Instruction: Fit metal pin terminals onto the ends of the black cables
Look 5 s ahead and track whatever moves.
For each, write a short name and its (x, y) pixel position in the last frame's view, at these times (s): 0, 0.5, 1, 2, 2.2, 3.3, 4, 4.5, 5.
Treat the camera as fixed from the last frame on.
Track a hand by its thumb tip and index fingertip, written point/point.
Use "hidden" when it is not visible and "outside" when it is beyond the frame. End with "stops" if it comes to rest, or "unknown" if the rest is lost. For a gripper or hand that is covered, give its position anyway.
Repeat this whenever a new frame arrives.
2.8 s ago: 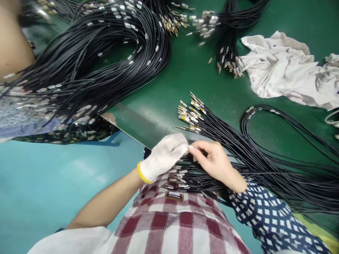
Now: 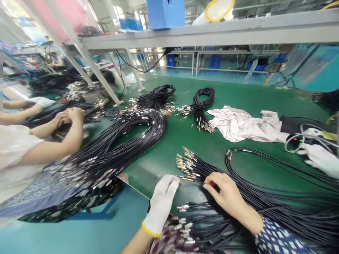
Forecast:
black cable with metal terminal: (201, 183) (188, 192) (192, 197) (190, 197) (188, 195) (185, 195) (186, 194) (182, 202) (182, 202)
left hand: (175, 181)/(179, 185) (175, 188)/(175, 200) (186, 201)/(188, 189) (183, 192)/(188, 191) (183, 189)/(187, 191) (176, 191)/(181, 194) (180, 187)/(184, 194) (175, 157)/(193, 171) (176, 156)/(192, 171)
right hand: (205, 184)/(207, 188) (188, 191)/(186, 197) (191, 195)/(197, 209) (190, 196)/(189, 198) (189, 197)/(188, 197) (186, 196)/(185, 204) (185, 195)/(187, 207) (181, 203)/(185, 215) (180, 202)/(186, 216)

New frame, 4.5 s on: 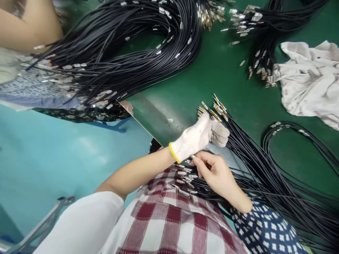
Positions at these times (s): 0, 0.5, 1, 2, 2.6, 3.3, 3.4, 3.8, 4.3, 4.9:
black cable with metal terminal: (194, 157) (194, 157) (194, 158) (220, 143) (218, 152) (219, 154) (219, 155) (211, 156) (209, 158) (213, 157)
left hand: (208, 107)/(226, 135) (208, 105)/(225, 133) (207, 106)/(227, 131) (223, 140)/(225, 136) (224, 145)/(223, 146) (220, 148)/(221, 149) (220, 149)/(221, 148) (206, 152)/(208, 149) (209, 150)/(211, 154) (213, 155)/(212, 152)
right hand: (193, 158)/(194, 169) (192, 157)/(195, 170) (192, 156)/(193, 167) (218, 144)/(211, 146) (220, 151)/(211, 160) (217, 154)/(208, 164) (217, 154)/(210, 165) (213, 156)/(204, 164) (208, 158)/(204, 171) (213, 159)/(209, 171)

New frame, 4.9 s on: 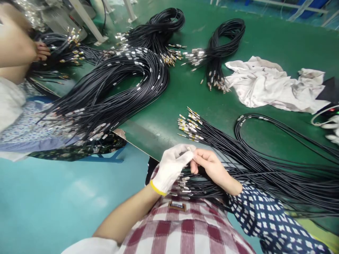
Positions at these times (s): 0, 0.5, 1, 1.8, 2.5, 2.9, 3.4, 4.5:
black cable with metal terminal: (194, 153) (193, 154) (193, 156) (199, 159) hidden hidden hidden hidden
black cable with metal terminal: hidden hidden hidden hidden (181, 161) (180, 160) (182, 159) (204, 144)
left hand: (194, 152)/(194, 151) (193, 152)/(194, 150) (193, 149)/(194, 152) (173, 150)/(180, 156) (176, 151)/(178, 160) (178, 150)/(177, 160) (179, 151)/(177, 160) (169, 145)/(173, 147)
right hand: (192, 154)/(194, 166) (192, 153)/(194, 166) (190, 154)/(191, 168) (203, 160)/(204, 161) (177, 161)/(183, 166) (178, 159)/(185, 167) (179, 158)/(186, 166) (207, 145)/(207, 146)

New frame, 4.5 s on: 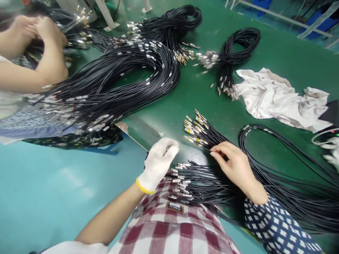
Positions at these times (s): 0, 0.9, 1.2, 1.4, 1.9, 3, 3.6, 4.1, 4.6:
black cable with metal terminal: hidden (185, 157) (185, 158) (185, 158) (183, 158) (181, 156) (180, 154) (180, 154) (176, 168)
left hand: (174, 146)/(178, 149) (178, 149)/(179, 159) (183, 153)/(176, 166) (184, 152)/(176, 167) (183, 153)/(175, 166) (182, 115)/(201, 127) (184, 115)/(200, 126) (185, 116)/(202, 126) (175, 116)/(188, 124)
right hand: (212, 151)/(211, 152) (184, 156)/(185, 167) (184, 158)/(185, 168) (184, 159)/(185, 170) (182, 159)/(186, 171) (179, 155)/(181, 166) (178, 154)/(180, 164) (177, 154)/(179, 165) (177, 173)/(175, 165)

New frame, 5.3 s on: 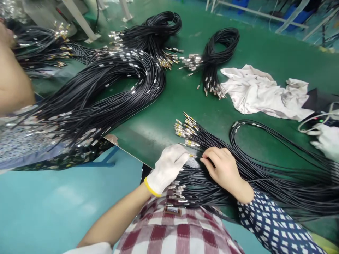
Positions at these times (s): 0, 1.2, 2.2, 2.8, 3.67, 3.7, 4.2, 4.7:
black cable with metal terminal: (198, 158) (192, 157) (187, 159) (202, 146) (200, 146) (199, 146) hidden hidden
black cable with metal terminal: hidden hidden hidden hidden (193, 162) (193, 162) (186, 154) (183, 161)
left hand: (187, 153)/(189, 160) (187, 155)/(186, 165) (179, 120)/(199, 128) (192, 129)/(197, 135) (177, 145)/(179, 148) (175, 145)/(177, 148) (180, 152)/(180, 159) (180, 159)/(179, 167)
right hand: (202, 157)/(202, 158) (191, 157)/(193, 168) (188, 158)/(187, 167) (199, 149)/(196, 154) (199, 151)/(199, 152) (200, 150)/(201, 152) (189, 154)/(187, 154) (182, 160)/(183, 171)

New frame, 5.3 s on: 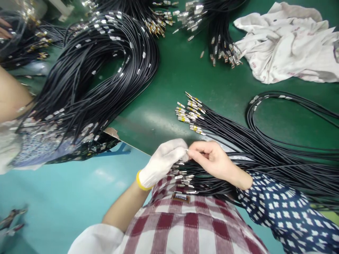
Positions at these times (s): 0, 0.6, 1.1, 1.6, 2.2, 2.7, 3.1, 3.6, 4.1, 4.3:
black cable with metal terminal: (189, 150) (192, 149) (190, 153) (191, 153) (206, 140) hidden hidden hidden hidden hidden
left hand: (185, 150)/(185, 159) (183, 147)/(182, 157) (181, 150)/(182, 157) (185, 150)/(185, 157) (189, 144)/(189, 150) (196, 147)/(199, 155) (196, 147)/(196, 155) (194, 147)/(195, 156) (194, 147)/(192, 155) (195, 143)/(192, 154)
right hand: (187, 152)/(189, 162) (193, 148)/(195, 163) (190, 152)/(190, 159) (191, 153)/(194, 160) (210, 137)/(212, 142) (205, 148)/(203, 153) (203, 150)/(203, 155) (201, 150)/(203, 157) (199, 149)/(201, 155) (201, 147)/(201, 153)

